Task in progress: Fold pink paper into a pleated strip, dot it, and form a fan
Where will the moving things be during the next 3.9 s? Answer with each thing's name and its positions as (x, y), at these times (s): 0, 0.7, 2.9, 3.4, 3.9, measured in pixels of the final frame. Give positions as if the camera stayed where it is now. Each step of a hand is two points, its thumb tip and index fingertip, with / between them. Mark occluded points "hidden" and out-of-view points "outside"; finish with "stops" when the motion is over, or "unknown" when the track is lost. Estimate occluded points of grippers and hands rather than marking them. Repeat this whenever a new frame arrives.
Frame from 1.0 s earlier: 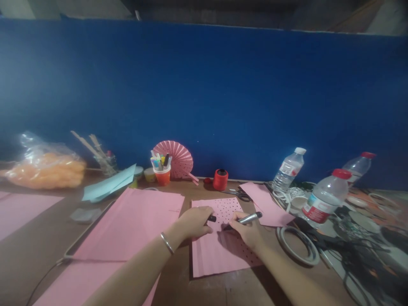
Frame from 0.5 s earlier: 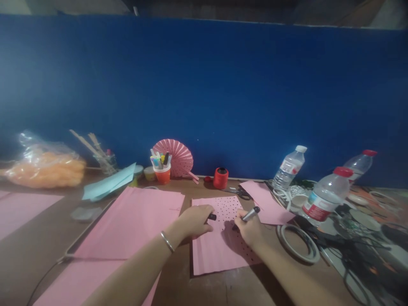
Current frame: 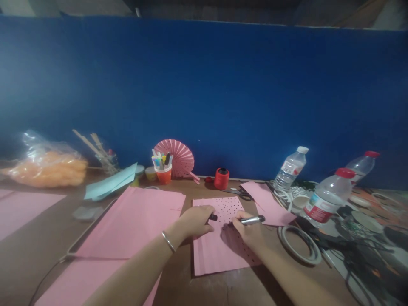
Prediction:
silver and black marker: (249, 221) (253, 220) hidden (268, 223) (247, 225)
black marker cap: (214, 218) (214, 217) hidden (222, 203) (212, 212)

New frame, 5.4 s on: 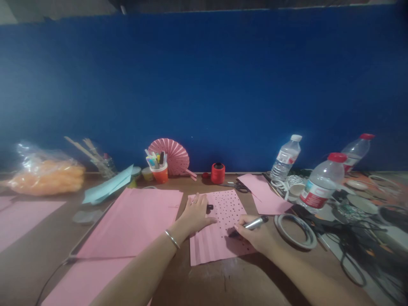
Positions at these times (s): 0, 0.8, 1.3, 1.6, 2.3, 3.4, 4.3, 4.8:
dotted pleated pink paper: (219, 226) (219, 226) (219, 226) (219, 226) (219, 226) (224, 244) stops
silver and black marker: (251, 226) (252, 228) (255, 224) (255, 222) (248, 231) hidden (235, 200) (230, 204)
right hand: (239, 224)/(246, 234) (239, 231)/(246, 238) (243, 229)/(251, 234) (243, 223)/(250, 231) (235, 236)/(239, 240) unknown

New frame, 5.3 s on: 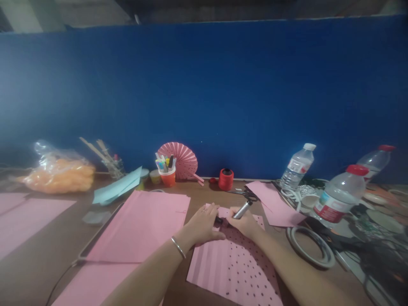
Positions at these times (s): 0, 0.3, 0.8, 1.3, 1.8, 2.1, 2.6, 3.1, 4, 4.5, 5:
dotted pleated pink paper: (232, 253) (232, 253) (232, 253) (232, 253) (232, 253) (232, 253) (232, 253) (229, 234) stops
silver and black marker: (240, 212) (242, 210) (245, 208) (242, 212) (240, 216) (243, 215) (238, 220) (241, 215) (239, 219) (243, 217) (240, 222)
black marker cap: (219, 220) (219, 221) (213, 216) (212, 215) (212, 215) (212, 215) (212, 215) (207, 209) stops
left hand: (225, 240)/(220, 208) (225, 239)/(220, 207) (218, 237)/(214, 204) (215, 235)/(213, 203) (215, 236)/(213, 203) (215, 236)/(213, 203) (216, 236)/(213, 203) (213, 223)/(206, 200) stops
right hand: (231, 218)/(236, 222) (236, 214)/(242, 218) (233, 207)/(234, 211) (229, 212)/(230, 215) (228, 220)/(231, 223) (231, 221)/(236, 224) (228, 228)/(229, 227) (229, 216)/(231, 221) (228, 226)/(232, 231) (229, 223)/(234, 228) (230, 233)/(235, 236)

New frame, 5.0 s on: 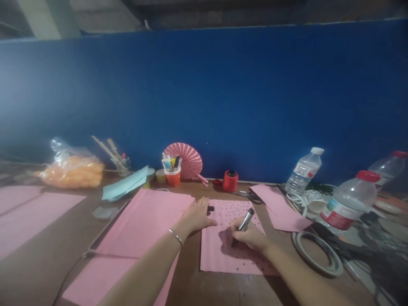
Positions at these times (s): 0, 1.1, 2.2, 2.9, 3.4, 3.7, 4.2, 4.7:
dotted pleated pink paper: (233, 235) (233, 235) (240, 255) (226, 219) stops
silver and black marker: (244, 224) (242, 227) (269, 200) (247, 216) (242, 222) (243, 224) (248, 220) (244, 223)
black marker cap: (211, 208) (210, 206) (226, 229) (212, 211) stops
left hand: (216, 224)/(210, 200) (215, 222)/(208, 197) (227, 238)/(229, 223) (216, 219)/(211, 204) stops
right hand: (234, 234)/(240, 237) (234, 240)/(239, 242) (265, 194)/(263, 198) (235, 215)/(234, 219) (230, 223)/(233, 228) (231, 227)/(235, 233) stops

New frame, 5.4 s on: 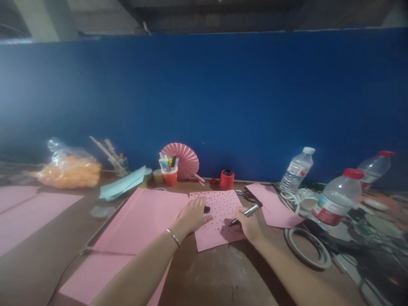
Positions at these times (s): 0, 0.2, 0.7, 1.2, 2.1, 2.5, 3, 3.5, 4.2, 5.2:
silver and black marker: (247, 213) (250, 220) (244, 221) (252, 216) (251, 218) (257, 214) (261, 212) (260, 211) (262, 209) (250, 220)
right hand: (236, 216)/(240, 222) (235, 225)/(241, 230) (232, 222)/(237, 228) (239, 213)/(242, 222) (240, 215)/(244, 222) (246, 215)/(251, 222) (247, 208)/(248, 215) (249, 212)/(254, 219) (255, 213)/(263, 218) (240, 218)/(245, 225)

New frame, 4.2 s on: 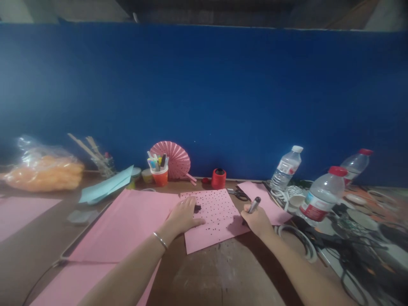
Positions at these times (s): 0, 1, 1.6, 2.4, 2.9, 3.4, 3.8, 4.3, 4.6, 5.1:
dotted pleated pink paper: (212, 218) (212, 218) (212, 218) (220, 223) stops
silver and black marker: (252, 208) (240, 220) (255, 212) (221, 220) (221, 231) (222, 234) (223, 237) (220, 243) (225, 228) (227, 223)
black marker cap: (198, 207) (198, 209) (198, 208) (202, 212) stops
left hand: (204, 222)/(197, 202) (204, 222)/(197, 203) (204, 222)/(197, 203) (205, 218)/(204, 209) stops
right hand: (246, 213)/(253, 218) (231, 218)/(235, 226) (242, 213)/(249, 220) (209, 221)/(214, 228) (205, 230)/(208, 237) (210, 235)/(216, 241) (205, 237)/(210, 245) (207, 250)/(211, 255) (218, 239)/(224, 242) (214, 224)/(219, 230)

